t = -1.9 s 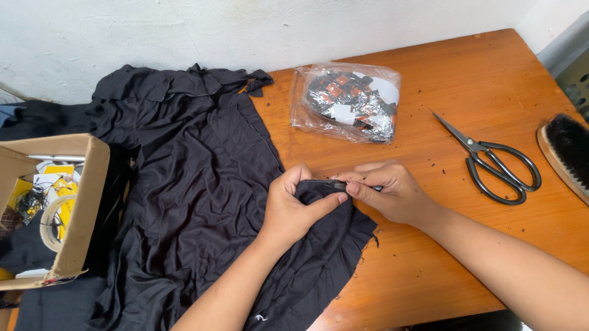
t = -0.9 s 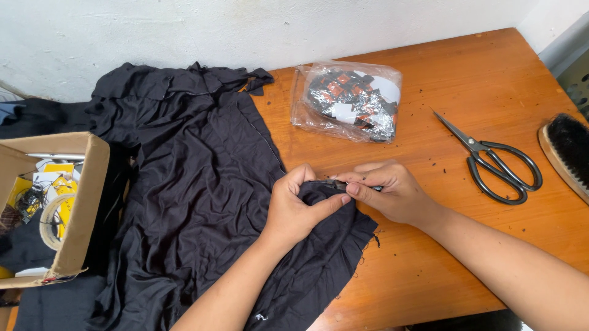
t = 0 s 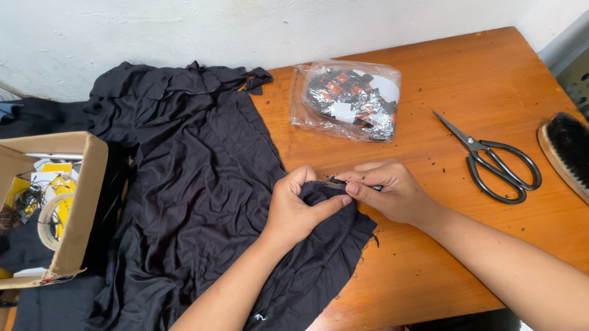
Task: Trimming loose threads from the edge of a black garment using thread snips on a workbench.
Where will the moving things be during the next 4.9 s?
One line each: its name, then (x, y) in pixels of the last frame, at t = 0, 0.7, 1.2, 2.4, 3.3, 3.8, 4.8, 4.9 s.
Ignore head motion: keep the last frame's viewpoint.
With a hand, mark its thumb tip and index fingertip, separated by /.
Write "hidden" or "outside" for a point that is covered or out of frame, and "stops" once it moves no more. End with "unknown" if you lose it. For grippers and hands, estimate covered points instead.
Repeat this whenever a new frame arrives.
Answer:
small thread snips: (342, 186) (340, 186) (340, 187) (368, 172) (374, 168) (371, 174) (375, 164) (367, 166)
left hand: (345, 198)/(316, 198) (350, 199)/(320, 200) (351, 201)/(324, 200) (340, 198)/(323, 192) (320, 188)/(316, 186) (351, 200)/(327, 197) (351, 199)/(325, 201) (349, 195)/(323, 199)
right hand: (348, 183)/(331, 177) (344, 185)/(327, 177) (344, 185)/(327, 178) (343, 192)/(345, 184) (361, 189)/(362, 190) (359, 197)/(362, 198) (355, 176)/(345, 177) (378, 148)/(351, 164)

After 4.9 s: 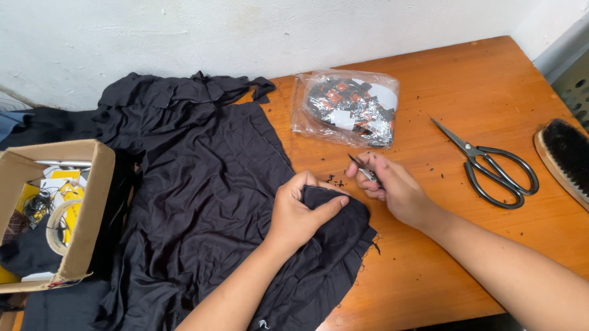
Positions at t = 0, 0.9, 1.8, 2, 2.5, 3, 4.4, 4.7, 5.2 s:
small thread snips: (366, 172) (342, 188) (342, 189) (343, 190) (341, 191) (341, 192) (342, 193) (364, 170) (378, 168)
left hand: (349, 200)/(323, 203) (344, 198)/(318, 204) (346, 199)/(318, 205) (344, 198)/(316, 205) (346, 199)/(319, 204) (346, 200)/(318, 207) (346, 201)/(318, 207) (346, 198)/(318, 206) (320, 179)/(307, 181)
right hand: (376, 155)/(350, 170) (348, 179)/(363, 205) (349, 175)/(369, 204) (350, 175)/(370, 205) (347, 179)/(370, 206) (348, 179)/(372, 204) (348, 181)/(372, 205) (377, 169)/(363, 187) (361, 192)/(377, 181)

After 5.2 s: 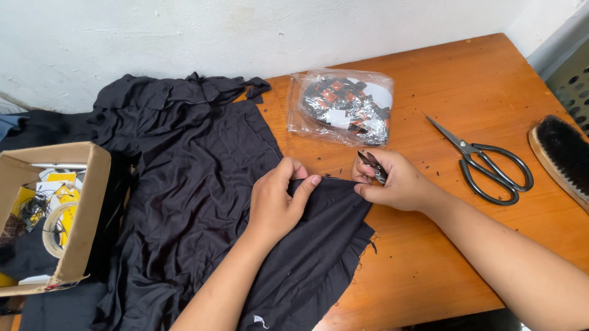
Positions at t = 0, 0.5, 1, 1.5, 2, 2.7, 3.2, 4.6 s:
small thread snips: (374, 166) (369, 177) (367, 178) (353, 179) (369, 180) (369, 175) (368, 181) (356, 178)
left hand: (316, 178)/(303, 180) (328, 200)/(306, 199) (336, 195)/(305, 210) (338, 195)/(309, 204) (343, 199)/(307, 196) (329, 186)/(298, 192) (326, 193)/(326, 187) (339, 195)/(339, 183)
right hand: (357, 190)/(372, 179) (359, 197)/(371, 188) (347, 202)/(366, 188) (353, 176)/(349, 190) (347, 198)/(349, 194) (352, 193)/(351, 190) (353, 198)/(350, 196) (365, 161)/(358, 190)

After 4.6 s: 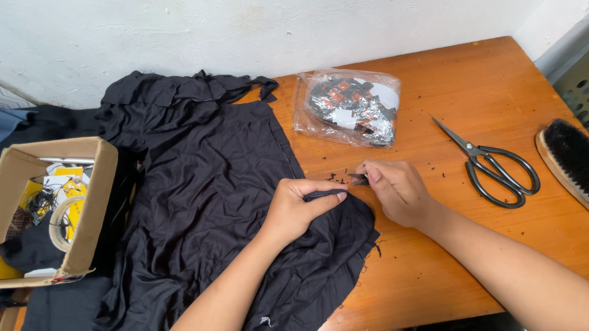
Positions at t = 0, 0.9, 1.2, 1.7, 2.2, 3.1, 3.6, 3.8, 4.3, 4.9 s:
small thread snips: (362, 178) (348, 197) stops
left hand: (344, 195)/(345, 183) (351, 205)/(351, 194) stops
right hand: (372, 161)/(363, 190) (357, 175)/(381, 204) stops

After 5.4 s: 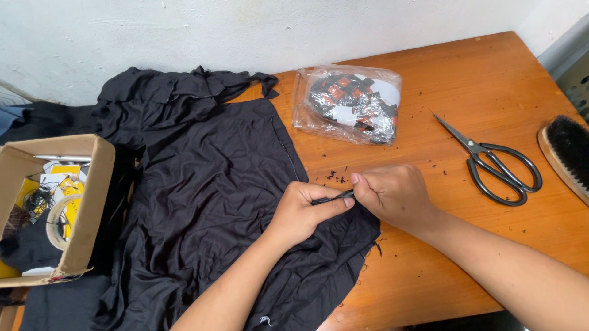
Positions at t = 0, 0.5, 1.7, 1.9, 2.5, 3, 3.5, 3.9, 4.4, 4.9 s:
left hand: (353, 202)/(354, 196) (351, 202)/(355, 197) (351, 206)/(353, 202) (352, 206)/(355, 201) (350, 207)/(353, 203) stops
right hand: (356, 170)/(386, 200) (355, 171)/(386, 202) (352, 172)/(385, 203) (354, 172)/(384, 204) (351, 176)/(371, 206) (352, 173)/(376, 204) (350, 176)/(374, 205) stops

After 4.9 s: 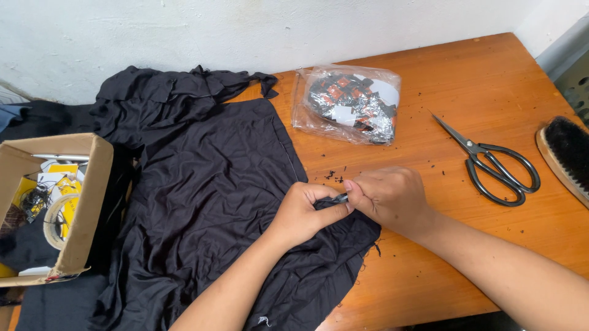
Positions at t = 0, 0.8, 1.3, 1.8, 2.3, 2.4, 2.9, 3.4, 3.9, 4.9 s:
small thread snips: (342, 198) (348, 185) (348, 186) (346, 191) (344, 191) (344, 191) (344, 189) (345, 190) (345, 189) (368, 166)
left hand: (351, 204)/(351, 206) (327, 193)/(334, 190) (335, 198)/(337, 190) (337, 199)/(339, 191) (337, 198)/(341, 190) (337, 198)/(339, 190) (338, 198)/(340, 191) (337, 199)/(339, 191) (336, 203)/(337, 189) (329, 199)/(336, 177)
right hand: (347, 178)/(369, 204) (354, 164)/(382, 196) (353, 166)/(382, 196) (350, 172)/(382, 199) (350, 171)/(382, 200) (351, 172)/(383, 199) (349, 170)/(383, 200) (350, 170)/(383, 200) (351, 168)/(383, 199) (343, 176)/(341, 174)

